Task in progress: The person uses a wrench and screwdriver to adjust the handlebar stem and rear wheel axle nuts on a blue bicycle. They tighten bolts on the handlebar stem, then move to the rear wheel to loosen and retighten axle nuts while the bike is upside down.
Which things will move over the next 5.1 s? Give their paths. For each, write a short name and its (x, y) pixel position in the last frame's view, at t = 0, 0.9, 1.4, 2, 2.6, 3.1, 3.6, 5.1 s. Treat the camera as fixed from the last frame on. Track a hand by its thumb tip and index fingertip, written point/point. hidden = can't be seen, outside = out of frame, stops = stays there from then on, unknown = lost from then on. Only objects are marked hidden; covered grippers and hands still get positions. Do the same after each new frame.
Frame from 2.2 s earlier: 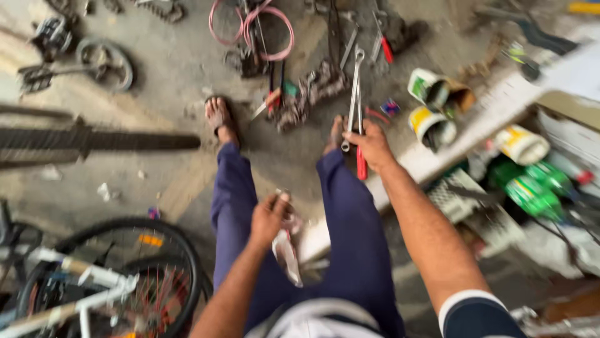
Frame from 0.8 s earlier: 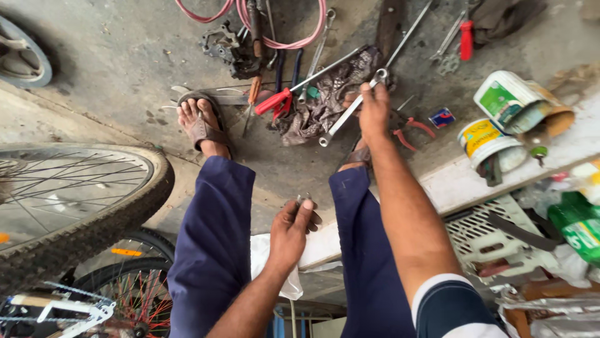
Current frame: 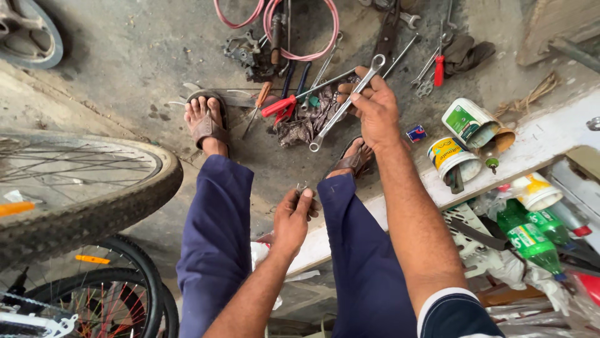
long silver ring spanner: (347, 103) (303, 80) hidden hidden hidden hidden hidden (330, 78)
small open-ended wrench: (302, 191) (298, 177) (276, 173) (274, 179) (268, 176) (271, 180) (268, 171) (284, 238)
silver combination wrench: hidden hidden hidden outside outside outside hidden (384, 267)
left hand: (309, 190)/(315, 199) (303, 180)/(312, 181) (284, 174)/(292, 177) (279, 181)/(287, 187) (260, 174)/(279, 178) (268, 173)/(283, 180) (273, 176)/(284, 182) (276, 229)/(298, 229)
right hand: (354, 96)/(357, 68) (294, 73)/(297, 60) outside outside (250, 12)/(258, 15) (299, 38)/(304, 29) outside (369, 270)/(368, 260)

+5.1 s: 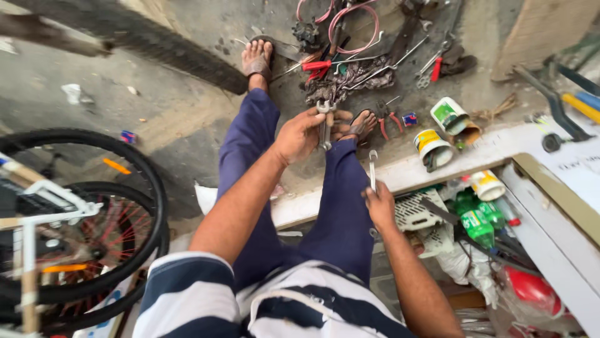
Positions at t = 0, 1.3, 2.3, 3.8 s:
small open-ended wrench: (325, 122) (292, 138) (290, 128) (156, 247)
silver combination wrench: (373, 183) (353, 118) hidden hidden
left hand: (322, 114)/(335, 118) (308, 143)/(304, 143) (298, 136)/(296, 139) (156, 251)/(155, 241)
right hand: (364, 181)/(364, 176) (343, 115)/(353, 118) unknown

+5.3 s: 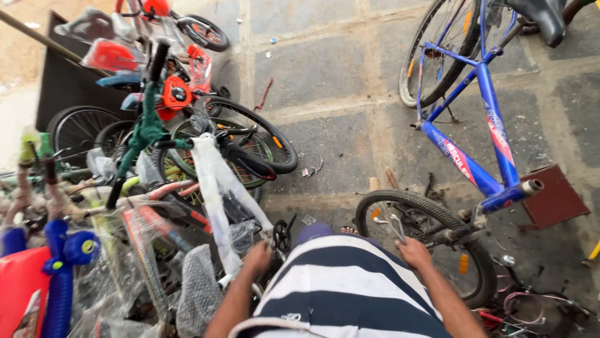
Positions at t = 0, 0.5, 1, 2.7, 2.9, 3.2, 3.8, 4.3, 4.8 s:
small open-ended wrench: hidden (300, 149) hidden hidden hidden hidden outside (466, 60) (460, 60)
silver combination wrench: (397, 228) (389, 192) hidden (393, 109) (395, 95) (422, 104) (452, 128) (450, 123) (449, 123)
dark offset ring spanner: (386, 223) (382, 193) hidden (390, 108) (391, 95) (391, 106) stops
left hand: (274, 245)/(271, 236) (304, 155)/(299, 153) (310, 128)/(311, 125) unknown
right hand: (388, 236)/(397, 242) (384, 204)/(385, 206) (360, 172)/(363, 179) (394, 105)/(395, 111) (398, 92)/(399, 99) (432, 106)/(436, 104) (449, 127)/(458, 132) (447, 121)/(453, 126) (446, 121)/(452, 127)

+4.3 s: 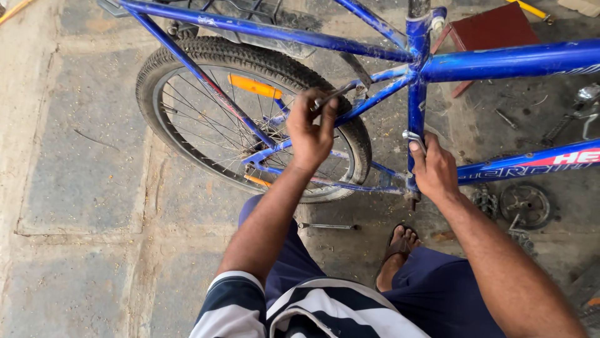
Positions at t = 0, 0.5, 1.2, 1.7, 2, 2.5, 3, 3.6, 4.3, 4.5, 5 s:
small open-ended wrench: (336, 93) (331, 104) (352, 100) (350, 108) stops
silver combination wrench: (413, 139) (414, 141) (411, 139) (408, 142) (381, 161) (358, 165) (334, 167) (361, 178) (369, 161) (364, 159) (361, 142)
left hand: (332, 101)/(324, 95) (334, 111)/(335, 100) (349, 120)/(350, 101) (365, 124)/(350, 87) (365, 123)/(352, 92) (364, 125)/(352, 92) (361, 123)/(353, 91) (362, 124)/(352, 93) stops
right hand: (413, 144)/(418, 135) (413, 145)/(419, 136) (412, 143)/(419, 135) (412, 146)/(423, 134) (381, 167)/(386, 162) (356, 124)/(352, 112) (344, 137)/(356, 105) (359, 171)/(356, 162) (359, 135)/(352, 128) (357, 130)/(351, 125) (350, 146)/(346, 134)

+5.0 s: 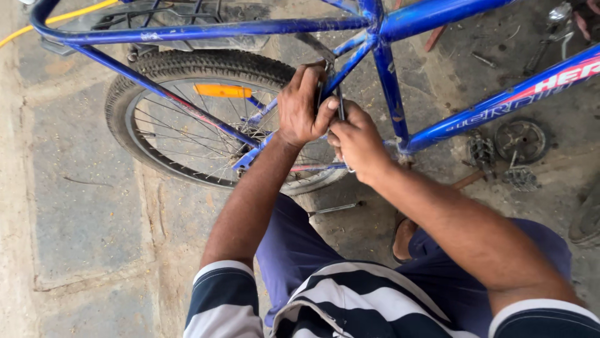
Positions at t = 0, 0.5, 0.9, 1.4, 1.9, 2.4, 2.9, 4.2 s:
silver combination wrench: (341, 117) (358, 120) (371, 123) (366, 132) (379, 120) (361, 133) (343, 145) (391, 122)
left hand: (339, 99)/(324, 70) (334, 102)/(320, 71) (336, 102)/(322, 66) (333, 102)/(321, 67) (334, 106)/(320, 70) (336, 103)/(320, 71) (339, 101)/(323, 64) (354, 91)/(331, 56)
right hand: (331, 124)/(325, 112) (313, 122)/(327, 95) (360, 119)/(355, 97) (351, 122)/(347, 95) (359, 116)/(352, 95) (316, 122)/(329, 95) (336, 115)/(332, 94) (368, 103)/(357, 87)

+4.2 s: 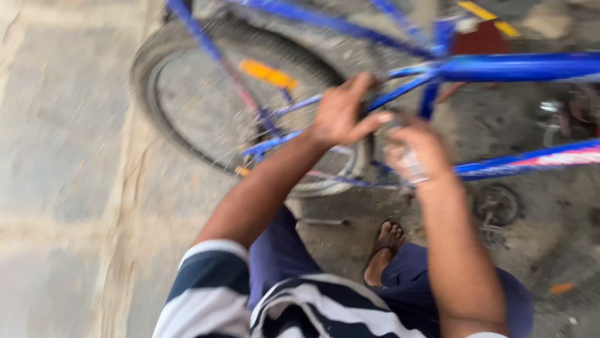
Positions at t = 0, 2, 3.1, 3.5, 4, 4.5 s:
silver combination wrench: (407, 155) (374, 170) (376, 141) (358, 150) (373, 149) (395, 140)
right hand: (391, 132)/(385, 114) (384, 119)/(388, 105) (368, 104)/(376, 86) (361, 114)/(370, 98) (376, 117)/(379, 104) (388, 113)/(383, 97)

